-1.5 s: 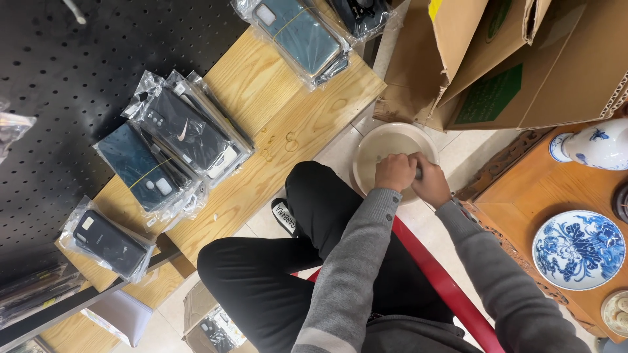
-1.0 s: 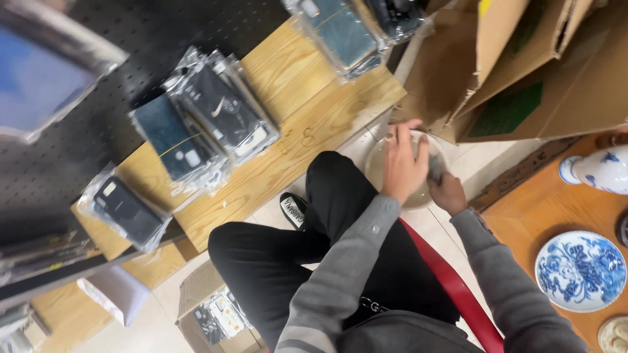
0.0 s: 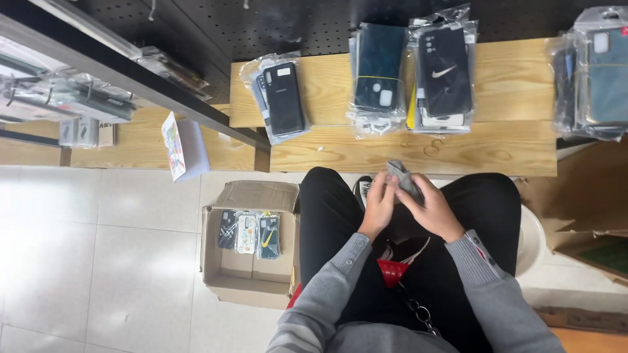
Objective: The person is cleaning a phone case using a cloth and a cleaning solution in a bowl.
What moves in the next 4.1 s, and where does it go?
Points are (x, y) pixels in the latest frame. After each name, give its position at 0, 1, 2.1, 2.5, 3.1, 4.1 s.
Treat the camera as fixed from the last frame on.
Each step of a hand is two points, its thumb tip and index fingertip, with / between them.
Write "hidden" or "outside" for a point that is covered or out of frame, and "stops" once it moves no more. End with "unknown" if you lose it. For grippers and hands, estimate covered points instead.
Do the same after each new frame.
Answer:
gray cleaning cloth: (403, 180) (400, 184) (410, 176) (413, 183) (416, 184) (405, 177)
left hand: (393, 177)/(397, 181) (396, 173)/(402, 183) (404, 177)/(402, 174) (420, 193)/(408, 177) (418, 202)/(417, 189) (397, 182)/(373, 151)
right hand: (395, 191)/(400, 182) (409, 185)/(416, 160) (418, 180)/(423, 174) (424, 175)/(428, 167) (442, 167)/(443, 157) (417, 182)/(425, 164)

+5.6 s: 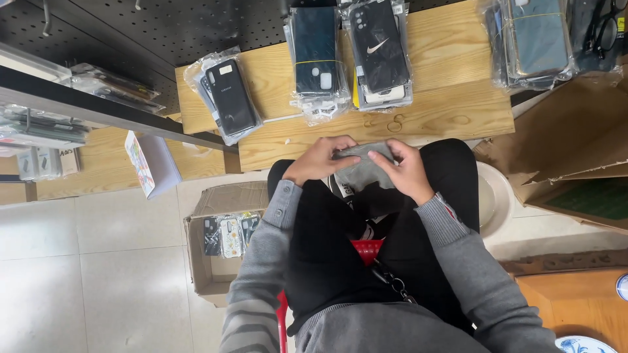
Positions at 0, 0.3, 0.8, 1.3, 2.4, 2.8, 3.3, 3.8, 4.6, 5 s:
gray cleaning cloth: (363, 165) (368, 166) (368, 154) (365, 153) (362, 162) (367, 158) (370, 158) (369, 167) (368, 212) (362, 231)
black phone case in clear plastic sleeve: (232, 97) (232, 97) (232, 97) (232, 97) (232, 97) (228, 92) (239, 127) (324, 181) (351, 204) (349, 205)
left hand: (359, 162)/(359, 157) (367, 176)/(348, 177) (347, 159)/(349, 158) (346, 160)/(329, 136) (252, 111)/(243, 104) (249, 103)/(208, 102) (256, 134)/(240, 123) (305, 178)/(330, 169) (331, 201)/(356, 198) (328, 205)/(352, 200)
right hand: (375, 157)/(379, 156) (370, 161)/(373, 160) (407, 135)/(386, 123) (374, 150)/(396, 116) (364, 159)/(367, 157) (369, 156)/(370, 154) (368, 155)/(371, 150) (359, 163)/(365, 159) (360, 212)/(361, 208) (356, 231)/(355, 227)

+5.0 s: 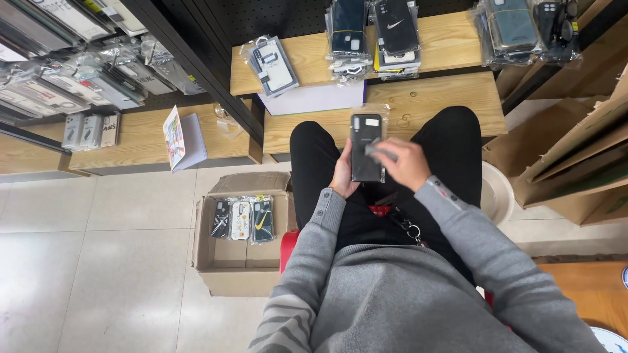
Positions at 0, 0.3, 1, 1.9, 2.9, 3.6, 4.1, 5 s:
gray cleaning cloth: (380, 151) (379, 154) (376, 154) (377, 154) (388, 142) (399, 134) (380, 148) (410, 128)
black phone case in clear plastic sleeve: (367, 147) (368, 146) (369, 147) (378, 157) (382, 159) (387, 164) (379, 154) (384, 155)
left hand: (350, 137)/(371, 139) (351, 136)/(371, 138) (353, 138)/(373, 139) (349, 139)/(376, 143) (369, 141)/(386, 141) (385, 148)/(386, 144) (361, 136)/(382, 137) (387, 157)/(384, 137)
right hand: (374, 152)/(374, 148) (373, 154)/(373, 151) (370, 154)/(370, 149) (371, 152)/(371, 147) (380, 142)/(381, 136) (392, 130)/(396, 127) (373, 149)/(374, 144) (401, 125)/(405, 122)

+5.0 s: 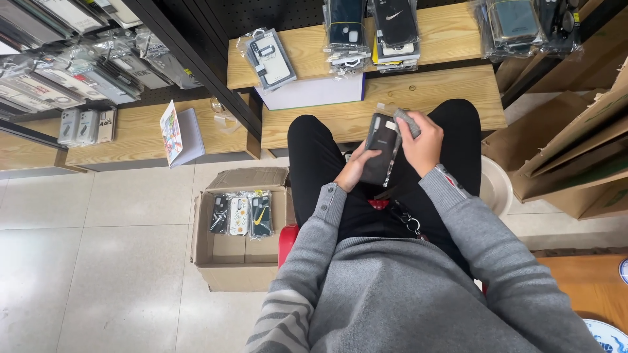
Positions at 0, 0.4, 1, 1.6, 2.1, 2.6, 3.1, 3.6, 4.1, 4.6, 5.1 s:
gray cleaning cloth: (406, 122) (372, 144) (373, 141) (382, 135) (360, 156) (389, 128) (387, 129) (400, 122) (379, 137) (397, 123) (379, 136)
black phone case in clear plastic sleeve: (381, 149) (359, 135) (374, 145) (374, 151) (354, 135) (370, 141) (363, 133) (385, 156) (363, 136) (371, 141) (357, 134)
left hand: (383, 151)/(380, 130) (347, 131)/(359, 127) (357, 134)/(373, 134) (370, 135)/(378, 134) (341, 128)/(361, 126) (361, 130)/(378, 133) (348, 127)/(367, 129) (382, 147)/(382, 142) (351, 130)/(367, 130) (360, 129)/(378, 134) (341, 126)/(360, 126)
right hand: (397, 119)/(401, 115) (367, 144)/(367, 138) (367, 142)/(368, 137) (373, 134)/(375, 130) (353, 155)/(352, 151) (380, 127)/(382, 125) (377, 131)/(380, 127) (391, 117)/(394, 117) (370, 136)/(372, 133) (387, 121)/(389, 121) (371, 135)/(373, 134)

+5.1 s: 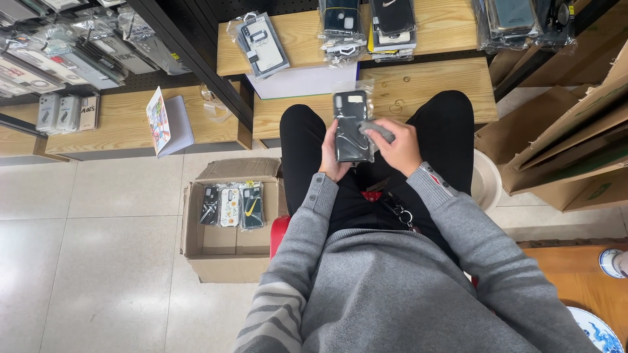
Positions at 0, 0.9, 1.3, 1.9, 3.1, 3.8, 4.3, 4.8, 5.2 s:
gray cleaning cloth: (375, 129) (372, 138) (401, 113) (356, 153) (365, 139) (368, 138) (371, 133) (369, 132) (378, 122)
black phone case in clear plastic sleeve: (352, 126) (344, 124) (370, 136) (356, 129) (355, 129) (361, 133) (363, 131) (367, 131) (363, 115)
left hand: (337, 118)/(356, 118) (329, 119)/(348, 117) (354, 127)/(370, 131) (334, 122)/(359, 126) (322, 123)/(357, 123) (335, 121)/(364, 123) (341, 123)/(366, 127) (344, 123)/(370, 129) (346, 106)/(367, 110)
right hand: (367, 128)/(369, 127) (364, 138)/(364, 136) (390, 111)/(393, 112) (348, 153)/(347, 148) (358, 140)/(358, 136) (360, 136)/(364, 131) (363, 135)/(363, 128) (361, 131)/(360, 127) (369, 122)/(367, 115)

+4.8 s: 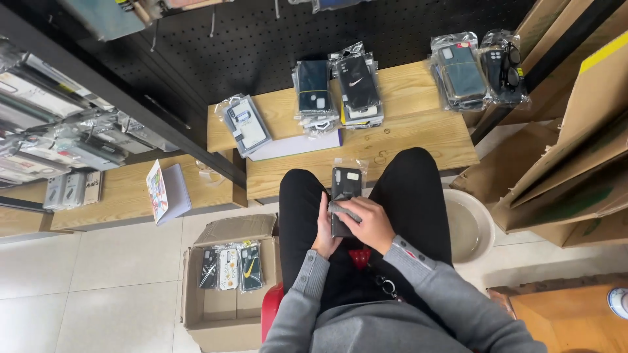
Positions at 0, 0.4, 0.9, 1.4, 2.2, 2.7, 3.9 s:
gray cleaning cloth: (343, 211) (350, 202) (336, 205) (332, 204) (334, 218) (337, 221) (351, 210)
black phone case in clear plastic sleeve: (346, 200) (340, 188) (329, 190) (332, 192) (328, 198) (329, 202) (348, 215)
left hand: (324, 195)/(350, 197) (322, 182)/(344, 181) (312, 187)/(340, 182) (318, 185)/(340, 182) (311, 192)/(331, 185) (312, 197)/(336, 193) (343, 215)/(357, 215)
right hand: (336, 210)/(335, 206) (341, 204)/(339, 197) (330, 204)/(328, 199) (325, 202)/(327, 197) (326, 218)/(326, 212) (331, 225)/(329, 218) (342, 212)/(341, 205)

